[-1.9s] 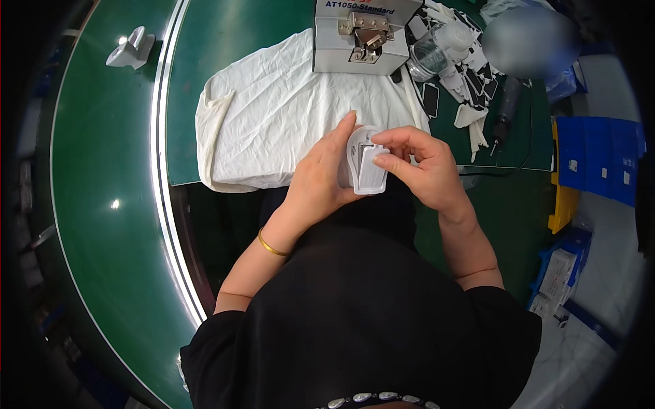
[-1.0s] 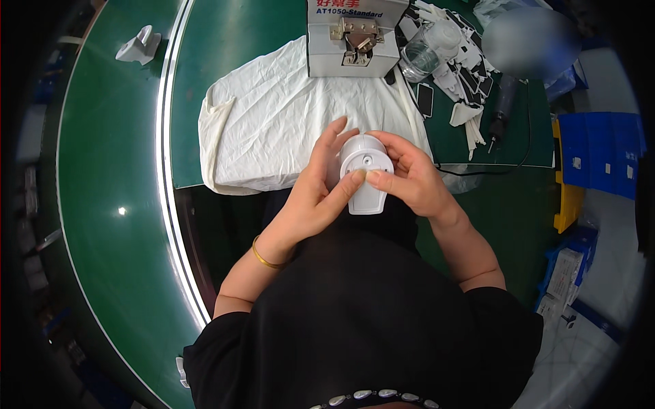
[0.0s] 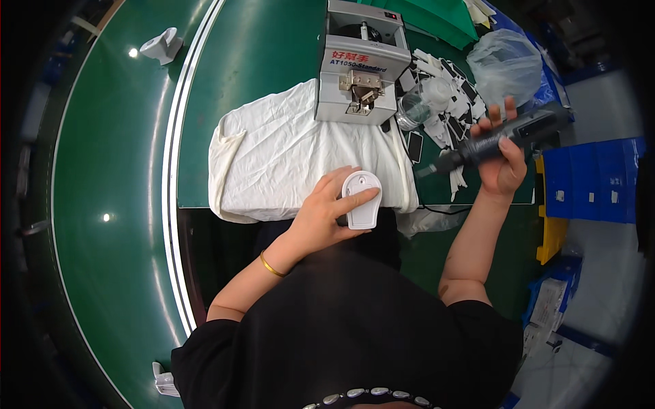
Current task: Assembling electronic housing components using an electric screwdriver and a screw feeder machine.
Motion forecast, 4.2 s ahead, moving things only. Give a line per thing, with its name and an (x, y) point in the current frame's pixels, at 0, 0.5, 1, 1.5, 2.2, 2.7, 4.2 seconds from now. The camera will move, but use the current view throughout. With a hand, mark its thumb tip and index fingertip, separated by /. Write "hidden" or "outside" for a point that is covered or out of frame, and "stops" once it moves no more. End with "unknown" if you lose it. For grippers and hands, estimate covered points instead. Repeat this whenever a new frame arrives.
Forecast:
white plastic housing: (361, 199) (358, 199) (217, 131) (205, 135) stops
dark electric screwdriver: (501, 140) (489, 92) (487, 149) (493, 150) stops
gray screw feeder machine: (361, 67) (361, 67) (361, 67) (361, 67) (349, 64) (370, 42) (355, 62)
left hand: (362, 228)/(379, 194) (361, 230)/(374, 188) (224, 155)/(216, 85) (294, 85)/(259, 47) (322, 38)/(320, 28) (324, 32)/(326, 2) (342, 140)/(352, 132)
right hand: (502, 136)/(502, 104) (473, 85)/(482, 68) (480, 138)/(485, 137) (491, 125)/(487, 113) (394, 37)/(382, 36) (394, 61)/(424, 25) (369, 136)/(362, 127)

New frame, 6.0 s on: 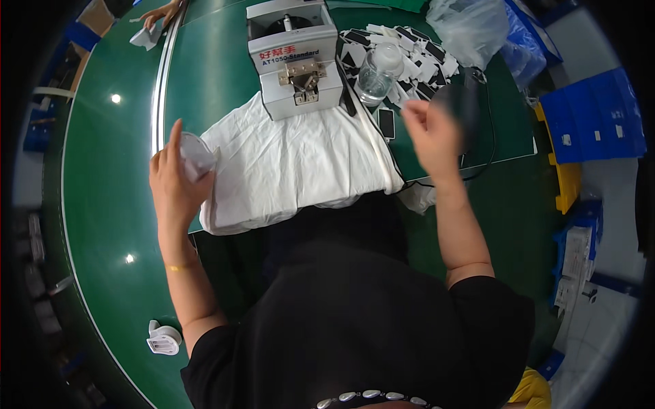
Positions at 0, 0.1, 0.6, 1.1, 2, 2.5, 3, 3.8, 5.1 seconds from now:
white plastic housing: (195, 157) (225, 170) (331, 184) (339, 192) (337, 189) (335, 188) (337, 188) (337, 187) (126, 148)
white battery cover: hidden (226, 173) (335, 188) (346, 196) (346, 194) (346, 194) (348, 194) (349, 193) hidden
dark electric screwdriver: (470, 105) (472, 105) (479, 102) (322, 11) (337, 68) (354, 108) (338, 116) (321, 111) (473, 104)
left hand: (203, 173)/(181, 123) (246, 190)/(207, 129) (344, 218)/(318, 149) (345, 218)/(352, 183) (353, 219)/(353, 178) (354, 217)/(351, 177) (355, 217)/(352, 178) (356, 217)/(352, 178) (143, 154)/(129, 160)
right hand: (406, 113)/(407, 104) (455, 103)/(464, 96) (483, 95)/(472, 80) (308, 17)/outside (322, 109)/(330, 54) (344, 136)/(352, 81) (348, 140)/(355, 83) (339, 135)/(348, 91) (466, 89)/(468, 88)

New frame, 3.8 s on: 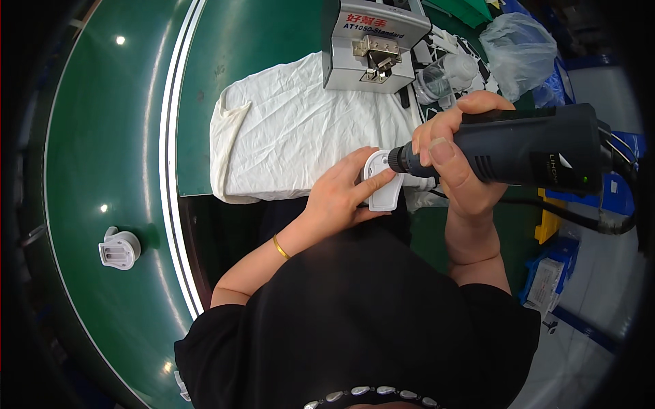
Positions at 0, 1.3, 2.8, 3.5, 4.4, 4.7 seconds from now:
white plastic housing: (383, 180) (131, 89) (135, 68) stops
white plastic housing: (120, 249) (120, 249) (166, 168) (319, 199) (388, 190) (383, 191)
white battery cover: (435, 128) (435, 128) (435, 122) (434, 121) (430, 115) (460, 116)
dark electric screwdriver: (504, 148) (502, 128) (516, 141) stops
left hand: (383, 210)/(394, 173) (152, 94)/(133, 99) (169, 185)/(148, 166) (303, 217)/(291, 167) (381, 222)/(371, 131) (384, 220)/(366, 134)
right hand: (434, 141)/(462, 104) (497, 110)/(498, 109) (436, 117)/(441, 111) (487, 142)/(482, 140) (433, 127)/(435, 111) (473, 121)/(470, 109)

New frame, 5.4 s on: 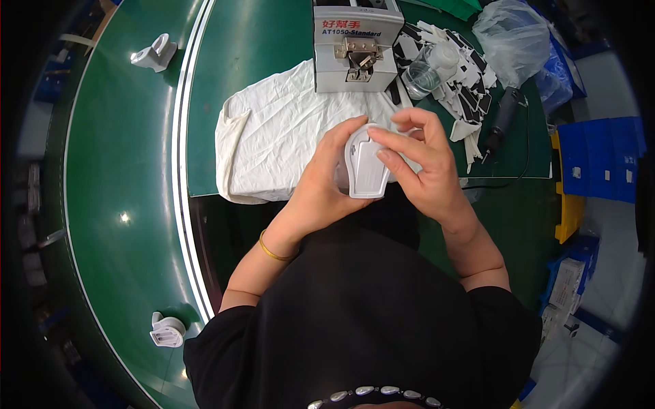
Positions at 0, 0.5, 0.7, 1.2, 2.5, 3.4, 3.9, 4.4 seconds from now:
white plastic housing: (366, 162) (375, 144) (383, 155) (379, 163) (369, 170) stops
dark electric screwdriver: (503, 120) (503, 120) (503, 120) (503, 120) outside (487, 93) (478, 103) (473, 101)
left hand: (376, 193)/(361, 120) (373, 164)/(356, 109) (387, 178)/(363, 106) (389, 206)/(368, 119) (373, 204)/(383, 157) stops
right hand: (387, 155)/(376, 129) (383, 156)/(383, 114) (385, 156)/(383, 121) (487, 94)/(486, 97) (389, 1)/outside (410, 95)/(432, 45) (390, 107)/(418, 60) (383, 107)/(405, 62)

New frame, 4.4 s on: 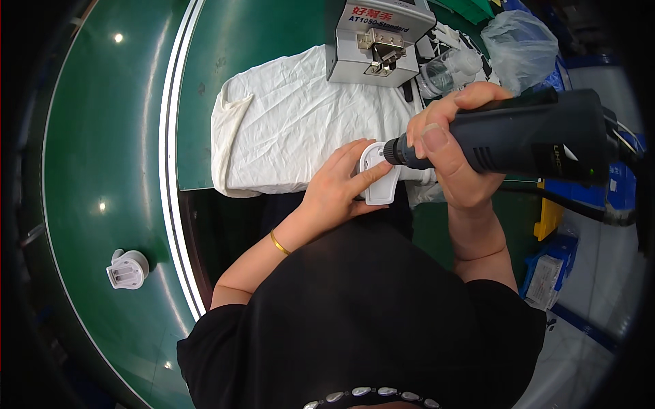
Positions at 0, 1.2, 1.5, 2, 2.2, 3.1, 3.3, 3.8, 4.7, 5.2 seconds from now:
white plastic housing: (380, 173) (138, 85) (127, 106) (135, 94) stops
white plastic housing: (128, 270) (128, 270) (128, 270) (128, 270) (128, 270) (140, 217) (155, 207) (213, 207) (412, 197) (426, 199)
white battery cover: hidden hidden hidden hidden hidden hidden hidden (481, 109) (406, 200) (406, 194)
dark electric screwdriver: (504, 137) (503, 129) (517, 140) stops
gray screw feeder machine: (378, 26) (378, 26) (378, 26) (386, 37) (376, 36) (388, 48) stops
left hand: (378, 203)/(391, 165) (156, 96)/(137, 103) (141, 106)/(113, 117) (335, 128)/(322, 81) (332, 129)/(318, 79) (141, 230)/(122, 211) (159, 210)/(135, 195) (227, 202)/(169, 142) (403, 212)/(401, 145) (407, 215)/(410, 147)
right hand: (419, 130)/(449, 86) (502, 110)/(509, 108) (462, 47)/(490, 23) (369, 34)/(396, 10) (364, 34)/(391, 11) (439, 124)/(447, 119) (469, 118)/(475, 116) (484, 121)/(489, 105) (418, 190)/(420, 171) (416, 189)/(414, 134)

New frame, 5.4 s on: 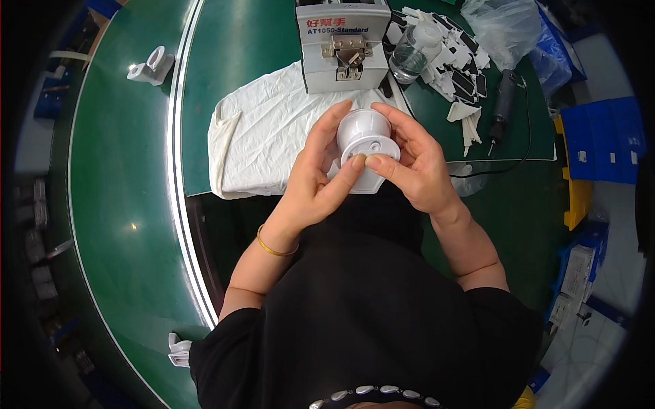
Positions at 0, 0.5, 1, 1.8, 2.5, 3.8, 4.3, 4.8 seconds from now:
white plastic housing: (366, 151) (374, 157) (364, 153) (362, 155) (362, 156) (360, 156) (342, 149) (261, 129)
white battery cover: (367, 168) (375, 162) (366, 160) (366, 162) (367, 161) (365, 162) (344, 154) hidden
dark electric screwdriver: (503, 105) (503, 105) (506, 98) outside (422, 23) (422, 60) (504, 94) (482, 83)
left hand: (361, 161)/(348, 104) (384, 205)/(368, 123) (376, 190)/(364, 129) (373, 184)/(377, 143) (373, 185)/(377, 144) (372, 184)/(375, 145) (341, 185)/(360, 176) (258, 145)/(239, 122)
right hand: (373, 161)/(373, 108) (422, 117)/(420, 91) (500, 92)/(500, 82) outside (373, 45)/outside (375, 88)/(393, 35) (494, 74)/(494, 79) (473, 67)/(471, 66)

